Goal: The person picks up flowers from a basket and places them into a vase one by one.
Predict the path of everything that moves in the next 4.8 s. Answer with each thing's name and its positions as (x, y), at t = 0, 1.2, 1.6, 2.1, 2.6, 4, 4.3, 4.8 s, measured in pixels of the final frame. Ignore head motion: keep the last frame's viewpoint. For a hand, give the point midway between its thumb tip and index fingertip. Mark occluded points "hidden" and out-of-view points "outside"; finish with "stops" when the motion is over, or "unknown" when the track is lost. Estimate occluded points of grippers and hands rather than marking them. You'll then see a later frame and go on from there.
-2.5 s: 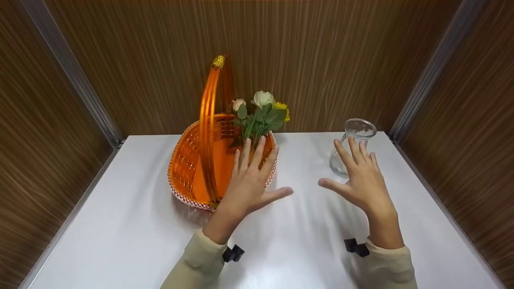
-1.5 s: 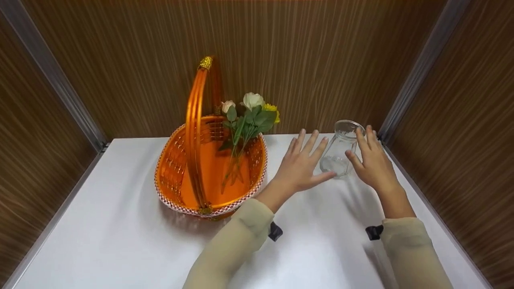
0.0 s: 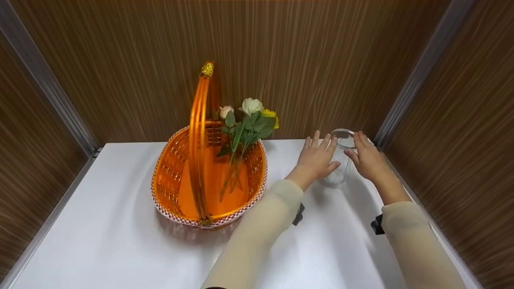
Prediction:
clear glass vase: (339, 157) (316, 161) (307, 163) (304, 165) (301, 167) (298, 171) stops
left hand: (342, 148) (319, 142) unknown
right hand: (354, 140) (331, 144) (323, 145) (319, 147) unknown

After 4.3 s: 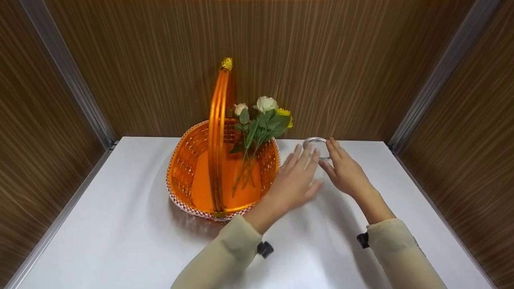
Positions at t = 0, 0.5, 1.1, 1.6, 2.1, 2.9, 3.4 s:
left hand: (324, 163) (298, 181) (197, 165) (215, 186) (215, 185) unknown
right hand: (328, 149) (327, 149) (329, 149) (286, 159) (265, 149) (262, 148) (259, 148)

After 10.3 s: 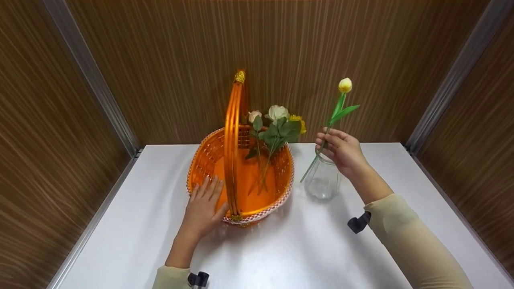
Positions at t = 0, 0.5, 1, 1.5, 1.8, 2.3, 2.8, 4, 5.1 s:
pale yellow tulip: (329, 126) (343, 126) (359, 117) (368, 115) (372, 112) (362, 116) (355, 122) (341, 133) (334, 143)
right hand: (327, 131) (339, 129) (354, 122) (364, 119) (367, 115) (357, 123) (350, 130) (339, 142) (328, 138)

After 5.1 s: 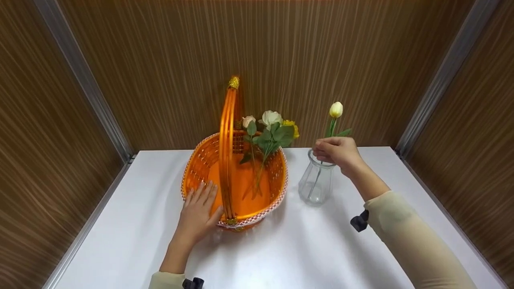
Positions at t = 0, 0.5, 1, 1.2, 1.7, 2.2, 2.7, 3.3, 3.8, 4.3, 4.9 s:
right hand: (320, 142) (293, 148) (274, 155) (269, 155) (265, 158) (266, 163) (267, 165) (265, 160) (258, 163) (262, 165) (257, 169)

